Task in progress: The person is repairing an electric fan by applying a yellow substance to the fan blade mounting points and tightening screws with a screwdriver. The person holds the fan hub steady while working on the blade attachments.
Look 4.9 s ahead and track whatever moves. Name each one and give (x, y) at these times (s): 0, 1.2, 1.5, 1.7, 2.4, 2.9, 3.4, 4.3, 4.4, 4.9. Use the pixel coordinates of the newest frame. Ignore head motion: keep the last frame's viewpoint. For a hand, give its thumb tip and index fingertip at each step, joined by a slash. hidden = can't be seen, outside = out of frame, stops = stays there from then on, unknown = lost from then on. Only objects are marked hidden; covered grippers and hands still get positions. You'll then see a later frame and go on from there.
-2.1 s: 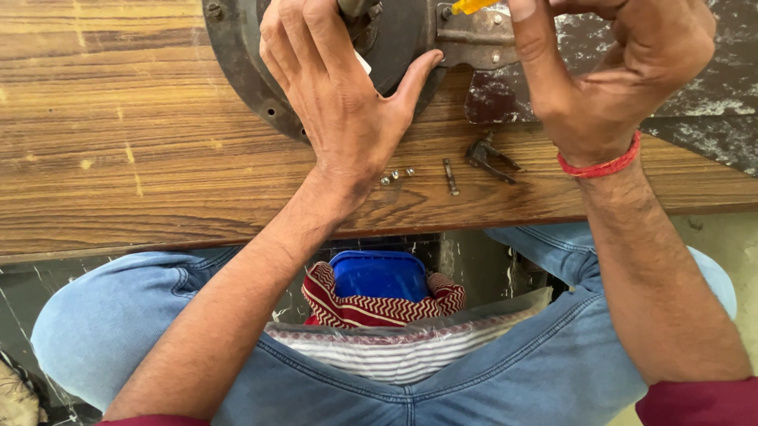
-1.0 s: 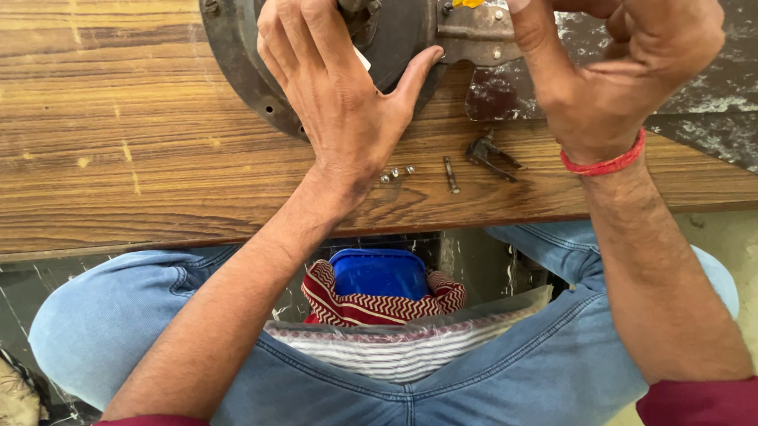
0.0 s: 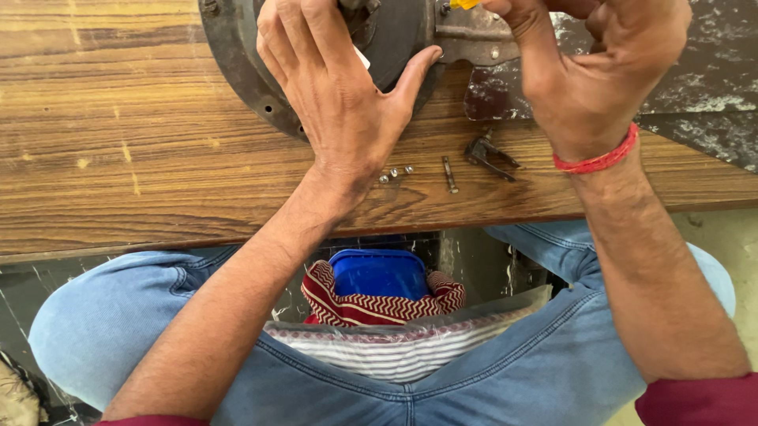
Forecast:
yellow screwdriver: (468, 4) outside outside outside (522, 4) hidden hidden (501, 74) (498, 72) (491, 72)
small silver screw: (409, 169) (409, 169) (409, 169) (409, 169) (409, 169) (409, 169) (418, 137) (444, 52) stops
worn brown fan blade with bracket: (720, 54) outside outside (748, 38) (715, 40) (680, 43) stops
right hand: (521, 2)/outside (464, 70)/outside (463, 69)/outside (462, 69)/(482, 1) (462, 68)/(478, 2) (444, 142)/(450, 125) (427, 179)/(425, 161) (461, 60)/(457, 35) (459, 61)/(460, 40) (451, 61)/(453, 41)

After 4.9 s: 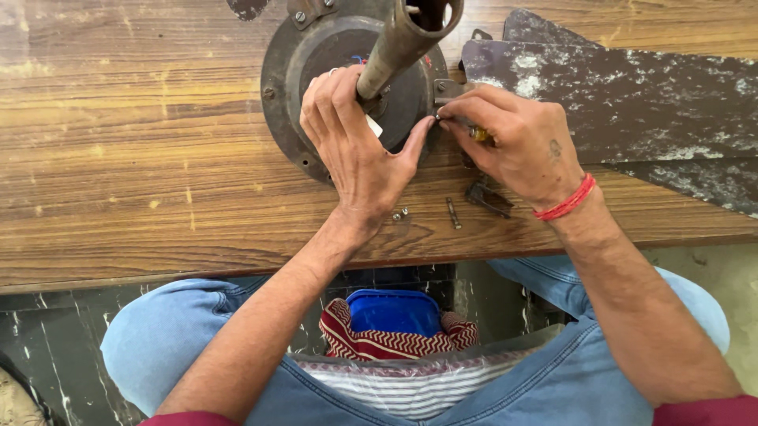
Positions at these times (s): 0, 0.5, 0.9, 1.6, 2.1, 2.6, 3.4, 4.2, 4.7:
yellow screwdriver: (480, 134) (479, 128) (481, 124) (518, 86) (479, 99) (472, 104) (465, 105) (502, 97) (501, 90)
small silver screw: (437, 117) (438, 116) (440, 114) (441, 117) (441, 114) (442, 114) (439, 117) (445, 117) (453, 109)
left hand: (429, 116)/(358, 65) (426, 114)/(359, 64) (422, 112)/(357, 65) (437, 120)/(360, 65) (437, 117)/(359, 60) (435, 117)/(360, 55) (434, 111)/(360, 46) (441, 101)/(359, 31) (451, 98)/(368, 21)
right hand: (447, 126)/(447, 112) (442, 126)/(452, 111) (437, 124)/(457, 108) (525, 69)/(519, 45) (485, 89)/(497, 78) (469, 98)/(482, 85) (464, 97)/(471, 63) (504, 83)/(547, 62) (498, 79)/(536, 60)

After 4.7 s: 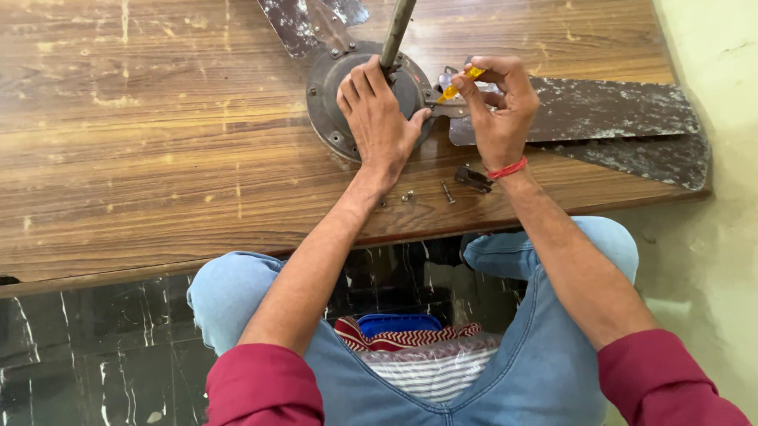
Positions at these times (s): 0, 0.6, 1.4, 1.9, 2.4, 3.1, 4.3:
yellow screwdriver: (458, 84) (457, 87) (456, 87) (452, 85) (453, 84) (449, 84) (459, 105)
right hand: (456, 78)/(474, 64) (456, 82)/(473, 69) (454, 83)/(471, 70) (455, 79)/(463, 65) (453, 75)/(465, 66) (458, 83)/(451, 69) (432, 111)/(436, 104)

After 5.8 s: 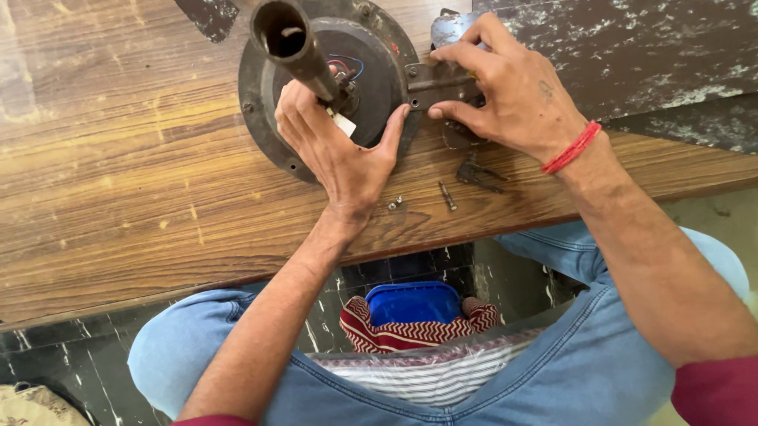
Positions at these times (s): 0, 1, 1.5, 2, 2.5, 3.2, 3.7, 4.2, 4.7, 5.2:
yellow screwdriver: hidden hidden hidden (459, 81) (459, 80) (462, 94) (447, 106) (447, 118) (441, 111) (446, 106)
small silver screw: hidden hidden hidden hidden hidden (410, 88) (399, 107) stops
worn brown fan blade with bracket: (640, 53) (634, 61) (632, 69) (631, 71) (632, 73) (621, 71) stops
left hand: (401, 105)/(322, 72) (401, 103)/(318, 70) (400, 101)/(319, 68) (399, 100)/(316, 68) (399, 99)/(316, 67) (392, 105)/(305, 65) (391, 105)/(305, 63) (391, 104)/(306, 63) (391, 99)/(306, 61) (391, 100)/(309, 67)
right hand: (431, 116)/(434, 59) (427, 109)/(431, 61) (425, 109)/(432, 61) (427, 107)/(436, 63) (429, 106)/(434, 62) (423, 102)/(422, 81) (414, 110)/(413, 100) (417, 111)/(407, 105) (412, 108)/(410, 99) (408, 110)/(419, 97)

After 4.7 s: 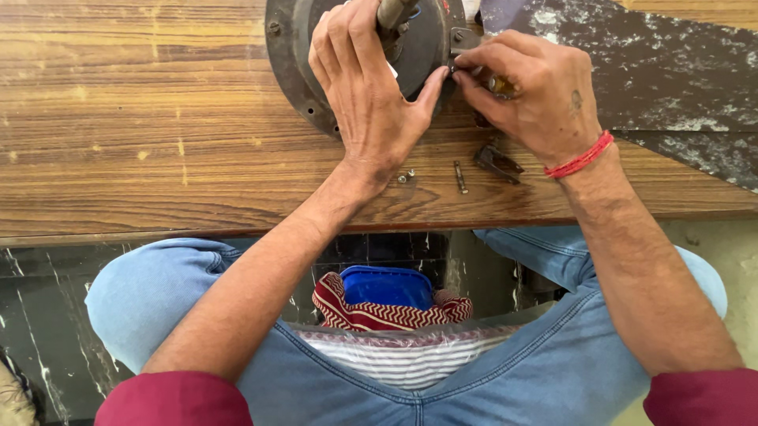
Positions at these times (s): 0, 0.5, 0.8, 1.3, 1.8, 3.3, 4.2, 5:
yellow screwdriver: (497, 84) (505, 80) (505, 78) (502, 80) (502, 79) (506, 49) (499, 42) (481, 54)
left hand: (442, 64)/outside (441, 66)/(376, 6) (441, 64)/(374, 6) (437, 62)/(364, 2) (436, 60)/(361, 1) (440, 47)/outside (445, 65)/outside (440, 62)/outside
right hand: (466, 77)/(468, 66) (463, 77)/(479, 65) (463, 76)/(466, 61) (472, 75)/(466, 62) (470, 74)/(470, 60) (469, 47)/(488, 59) (509, 20)/(511, 31) (487, 36)/(484, 42)

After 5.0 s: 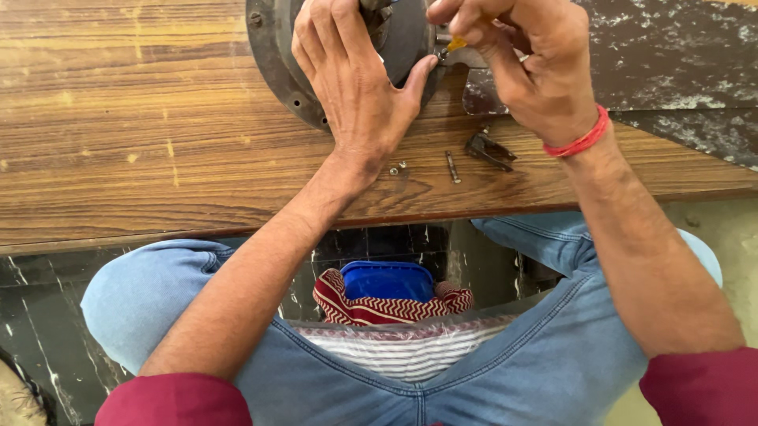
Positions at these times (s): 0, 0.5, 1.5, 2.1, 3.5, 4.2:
yellow screwdriver: (462, 39) (475, 21) (473, 25) (471, 25) (470, 25) (469, 32)
right hand: (467, 21)/(463, 27) (483, 21)/outside (483, 24)/(501, 8) (485, 27)/(499, 19) (494, 27)/(503, 24) (485, 33)/(503, 27)

